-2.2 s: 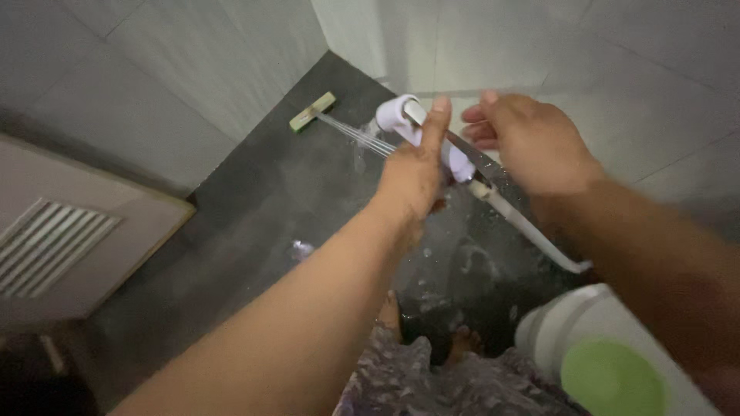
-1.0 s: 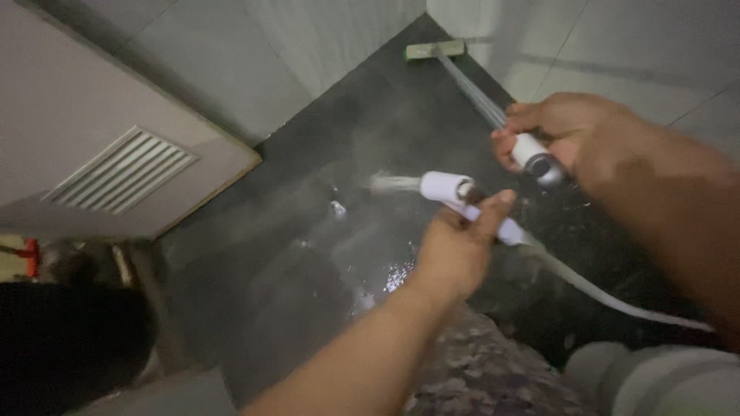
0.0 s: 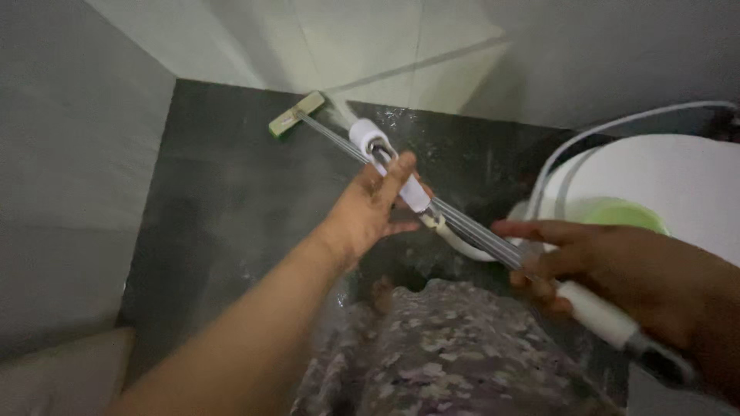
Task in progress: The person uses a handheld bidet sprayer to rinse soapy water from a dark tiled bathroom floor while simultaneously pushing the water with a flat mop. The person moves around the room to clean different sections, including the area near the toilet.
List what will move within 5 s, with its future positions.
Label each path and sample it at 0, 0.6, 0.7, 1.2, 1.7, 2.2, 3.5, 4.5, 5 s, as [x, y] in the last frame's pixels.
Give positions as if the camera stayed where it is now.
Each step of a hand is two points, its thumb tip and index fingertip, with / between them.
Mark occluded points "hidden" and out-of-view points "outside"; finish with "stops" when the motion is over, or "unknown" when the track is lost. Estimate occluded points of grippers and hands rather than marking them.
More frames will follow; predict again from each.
white handheld bidet sprayer: [390, 164] [424, 159] [431, 154] [443, 121] [470, 69] [490, 48] [634, 76] [643, 67] [657, 53]
long-handled mop with green head: [460, 224] [513, 267] [503, 257] [520, 192] [624, 221] [661, 194] outside outside outside
left hand: [408, 157]/[414, 180] [454, 166]/[429, 178] [460, 169]/[437, 175] [470, 135]/[446, 149] [498, 80]/[474, 89] [523, 64]/[503, 68] [618, 98]/[658, 87] [639, 74]/[659, 62] [645, 45]/[674, 43]
right hand: [520, 267]/[506, 240] [567, 328]/[548, 297] [546, 311]/[531, 285] [530, 198]/[524, 208] [626, 229]/[624, 233] [689, 215]/[696, 212] outside outside outside

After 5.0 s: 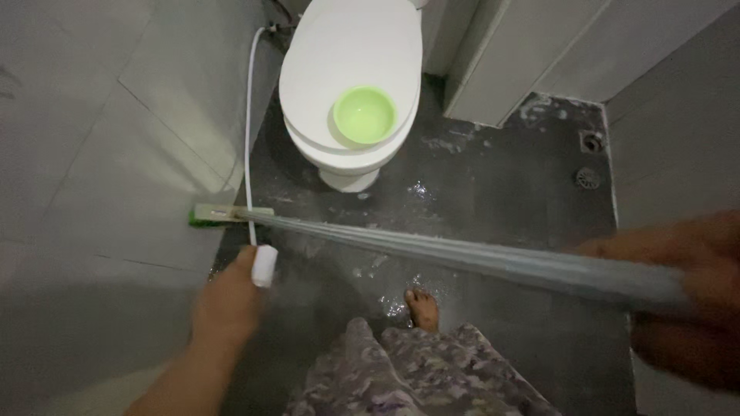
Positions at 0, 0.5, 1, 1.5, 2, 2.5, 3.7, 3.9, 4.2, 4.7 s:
white handheld bidet sprayer: [264, 266] [312, 283] [216, 238] [270, 187] [261, 164] [294, 156] [261, 102] [251, 98] [275, 106] [263, 109]
long-handled mop with green head: [445, 253] [416, 282] [437, 211] [453, 176] [464, 134] [482, 135] [305, 138] [295, 142] [301, 133] [307, 123]
left hand: [256, 280]/[253, 253] [298, 287]/[303, 268] [238, 242]/[208, 239] [278, 208]/[273, 179] [269, 186]/[253, 150] [300, 168]/[283, 153] [265, 114]/[248, 104] [263, 111]/[228, 78] [274, 128]/[248, 83] [262, 104]/[274, 126]
right hand: [550, 262]/[532, 279] [546, 251]/[509, 266] [570, 259]/[511, 270] [547, 198]/[475, 216] [518, 108]/[469, 166] [503, 144]/[480, 162] [253, 91]/[266, 116] [245, 95]/[252, 122] [253, 102]/[270, 117] [261, 90]/[271, 103]

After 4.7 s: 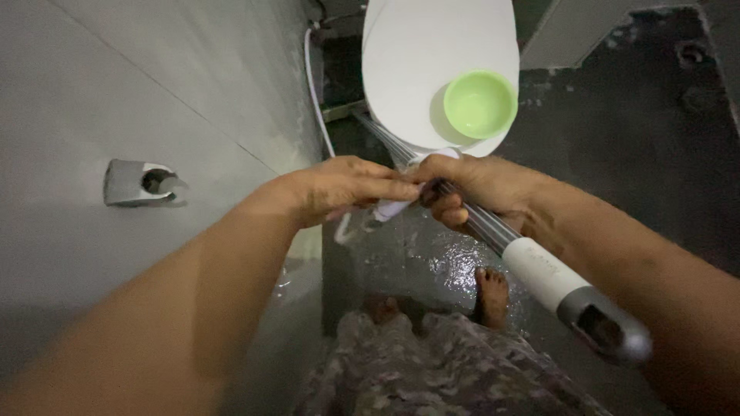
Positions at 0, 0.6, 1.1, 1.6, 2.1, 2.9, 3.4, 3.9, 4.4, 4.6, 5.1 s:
white handheld bidet sprayer: [407, 188] [345, 196] [310, 168] [291, 143] [291, 116] [272, 109] [255, 87] [262, 92] [259, 89] [258, 86] [262, 80]
long-handled mop with green head: [469, 211] [457, 194] [435, 226] [446, 231] [397, 229] [365, 167] [348, 162] [343, 190] [331, 181] [330, 167] [338, 169]
left hand: [411, 188]/[408, 198] [340, 192]/[347, 226] [307, 155]/[317, 180] [290, 130]/[302, 144] [291, 108]/[300, 119] [270, 95]/[280, 112] [250, 75]/[266, 95] [259, 83]/[275, 106] [255, 81]/[267, 102] [254, 76]/[267, 99] [257, 70]/[275, 95]
right hand: [411, 172]/[417, 183] [439, 170]/[444, 208] [428, 220]/[442, 247] [447, 226]/[448, 256] [394, 218]/[388, 244] [352, 152]/[350, 170] [357, 166]/[352, 183] [365, 260]/[374, 250] [355, 248]/[362, 229] [366, 249]/[366, 239] [369, 213]/[375, 196]

